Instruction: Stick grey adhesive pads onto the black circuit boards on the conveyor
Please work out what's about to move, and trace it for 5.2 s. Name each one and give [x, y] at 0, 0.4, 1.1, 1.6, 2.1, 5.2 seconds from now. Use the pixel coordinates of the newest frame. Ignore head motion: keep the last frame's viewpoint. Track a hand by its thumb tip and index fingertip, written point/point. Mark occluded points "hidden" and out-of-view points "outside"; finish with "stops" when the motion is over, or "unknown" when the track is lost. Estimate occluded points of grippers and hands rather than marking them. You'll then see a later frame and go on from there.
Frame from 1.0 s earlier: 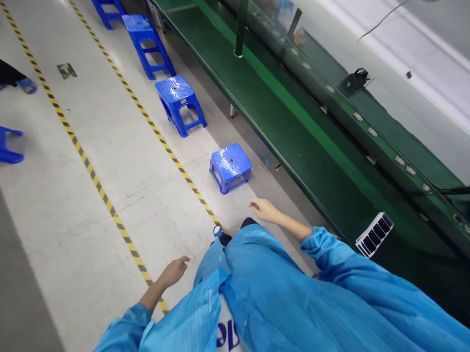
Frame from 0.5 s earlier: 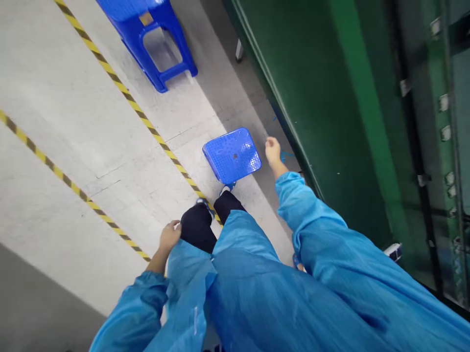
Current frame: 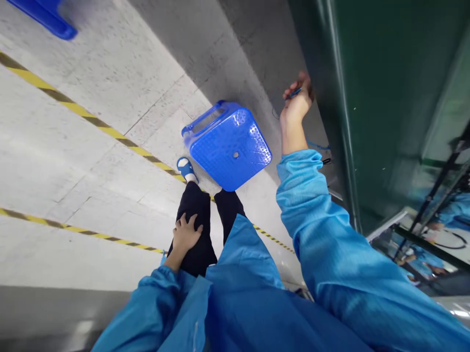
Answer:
blue anti-static wrist strap with coiled cord: [297, 93] [283, 117] [302, 142] [225, 218] [213, 238] [324, 313]
left hand: [201, 225]/[195, 215] [193, 222]/[189, 214] [198, 221]/[192, 213] [241, 196]/[242, 196] [235, 240]/[230, 247] [330, 339]/[327, 300]
right hand: [314, 81]/[286, 76] [292, 92]/[277, 105] [322, 139]/[313, 147] [238, 258]/[235, 255] [245, 265]/[244, 257] [347, 346]/[356, 343]

